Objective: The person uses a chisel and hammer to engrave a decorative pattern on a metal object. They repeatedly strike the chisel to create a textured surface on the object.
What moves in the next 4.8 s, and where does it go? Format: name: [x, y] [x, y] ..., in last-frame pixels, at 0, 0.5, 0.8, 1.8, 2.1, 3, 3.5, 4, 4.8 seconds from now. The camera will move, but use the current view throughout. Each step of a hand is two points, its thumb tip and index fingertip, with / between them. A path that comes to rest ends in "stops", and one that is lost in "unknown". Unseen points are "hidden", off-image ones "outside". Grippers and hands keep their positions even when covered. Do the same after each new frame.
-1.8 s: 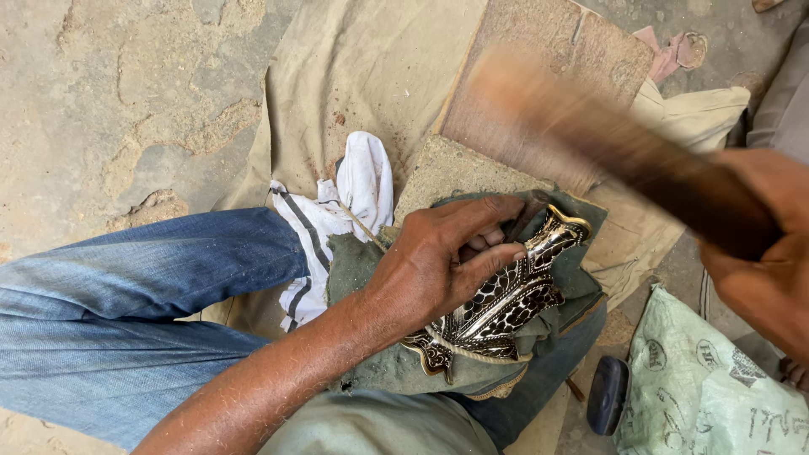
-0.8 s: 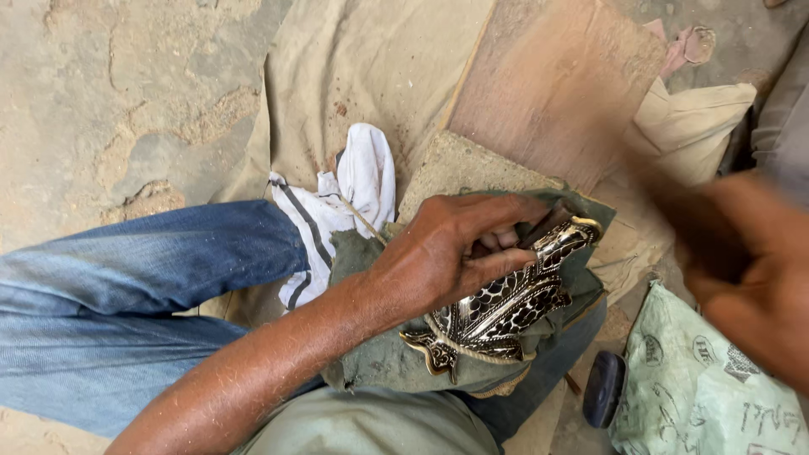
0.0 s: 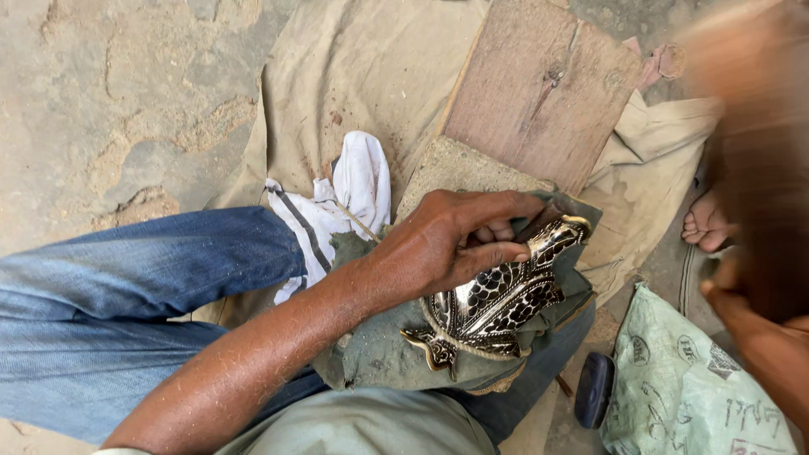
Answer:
dark metal chisel: [536, 224] [538, 227] [541, 230] [546, 230] [548, 230] [570, 237] stops
wooden mallet stick: [761, 177] [787, 219] [685, 264] [694, 265] [784, 328] [760, 296] [691, 282] [743, 243] [688, 266]
left hand: [527, 258]/[544, 203] [530, 258]/[552, 206] [534, 265]/[560, 211] [530, 261]/[560, 216] [530, 259]/[564, 212] [553, 275]/[587, 221] [552, 277]/[588, 225] [552, 273]/[581, 227] [551, 271]/[588, 221]
right hand: [714, 298]/[715, 262] [738, 333]/[735, 301] [730, 333]/[732, 304] [727, 332]/[728, 303] [722, 324]/[738, 319] [699, 345]/[724, 313] [703, 356]/[695, 335] [687, 351]/[691, 335] [682, 354]/[684, 336]

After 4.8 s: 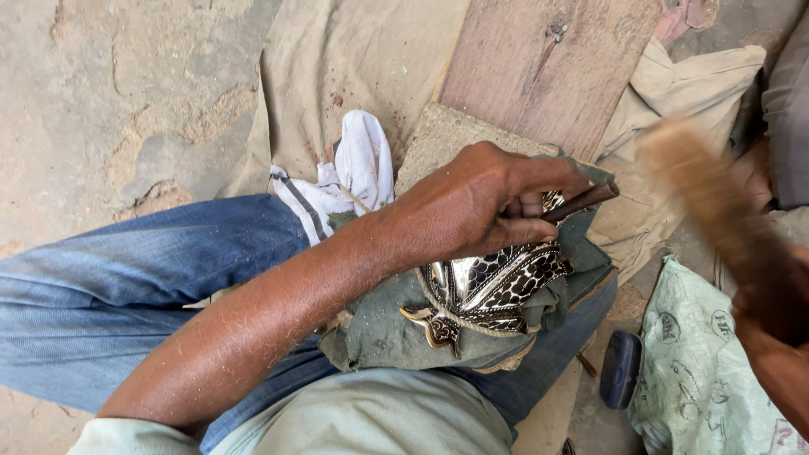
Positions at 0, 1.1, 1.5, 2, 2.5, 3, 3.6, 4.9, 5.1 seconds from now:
dark metal chisel: [579, 203] [569, 196] [571, 199] [570, 203] [575, 204] [576, 206] [574, 204] [563, 195] [560, 201]
wooden mallet stick: [723, 234] [773, 338] [722, 202] [714, 226] [804, 219] [729, 230] [808, 333] [709, 195] [727, 173]
left hand: [556, 238]/[594, 182] [559, 229]/[585, 177] [554, 235]/[578, 181] [562, 238]/[597, 181] [552, 241]/[582, 187] [559, 242]/[597, 181] [556, 242]/[579, 189] [558, 233]/[569, 182] [553, 235]/[565, 184]
right hand: [716, 328]/[719, 308] [743, 285]/[752, 277] [734, 282]/[714, 268] [743, 301]/[758, 293] [757, 300]/[771, 289] [753, 319]/[771, 305] [746, 307]/[777, 314] [726, 270]/[748, 265] [718, 242]/[738, 238]

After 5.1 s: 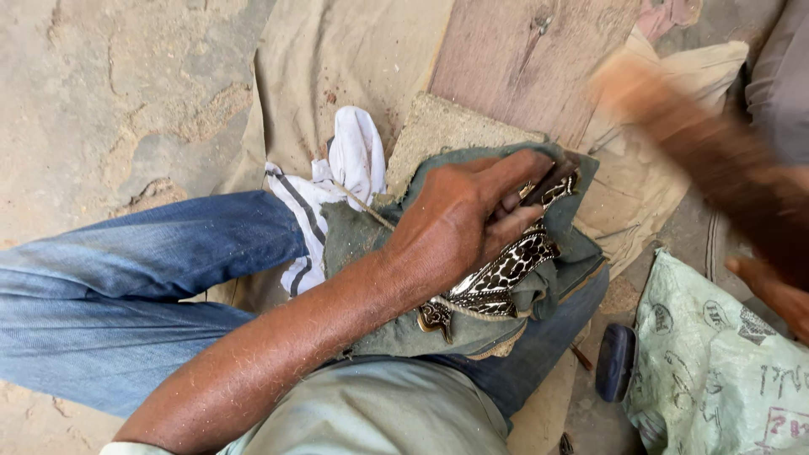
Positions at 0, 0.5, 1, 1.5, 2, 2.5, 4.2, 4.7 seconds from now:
dark metal chisel: [544, 185] [544, 182] [548, 186] [551, 188] [552, 192] [469, 199] [248, 208] [345, 180]
wooden mallet stick: [714, 164] [756, 135] [783, 137] [801, 340] [700, 218] [696, 237] hidden hidden
left hand: [538, 218]/[548, 168] [537, 218]/[547, 171] [543, 220]/[554, 170] [545, 221]/[561, 168] [536, 224]/[560, 169] [483, 245]/[481, 192] [222, 249]/[235, 208] [347, 178]/[360, 157]
right hand: [707, 233]/[727, 228] [703, 231]/[721, 234] [722, 267]/[739, 271] [715, 251]/[731, 243] [723, 275]/[740, 256] [640, 294]/[666, 269] unknown

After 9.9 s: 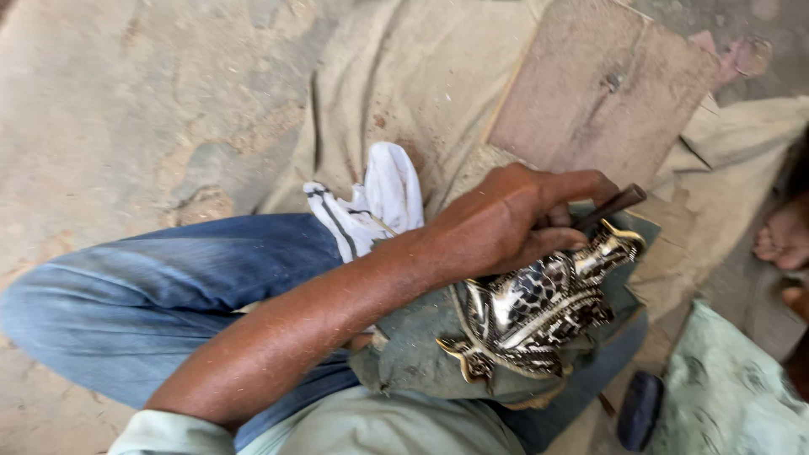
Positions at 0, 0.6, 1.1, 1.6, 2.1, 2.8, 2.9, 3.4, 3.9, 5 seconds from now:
dark metal chisel: [607, 210] [604, 207] [602, 202] [610, 209] [516, 293] [499, 329] [499, 327] [472, 309] [573, 289] [580, 300]
wooden mallet stick: outside outside outside outside [678, 347] [595, 398] [608, 410] [626, 410] outside [700, 292]
left hand: [587, 244]/[615, 197] [587, 248]/[609, 199] [589, 246]/[609, 196] [591, 245]/[613, 202] [530, 310]/[523, 268] [509, 351]/[508, 315] [508, 351]/[507, 316] [493, 350]/[481, 298] [557, 321]/[572, 282] [572, 324]/[593, 274]

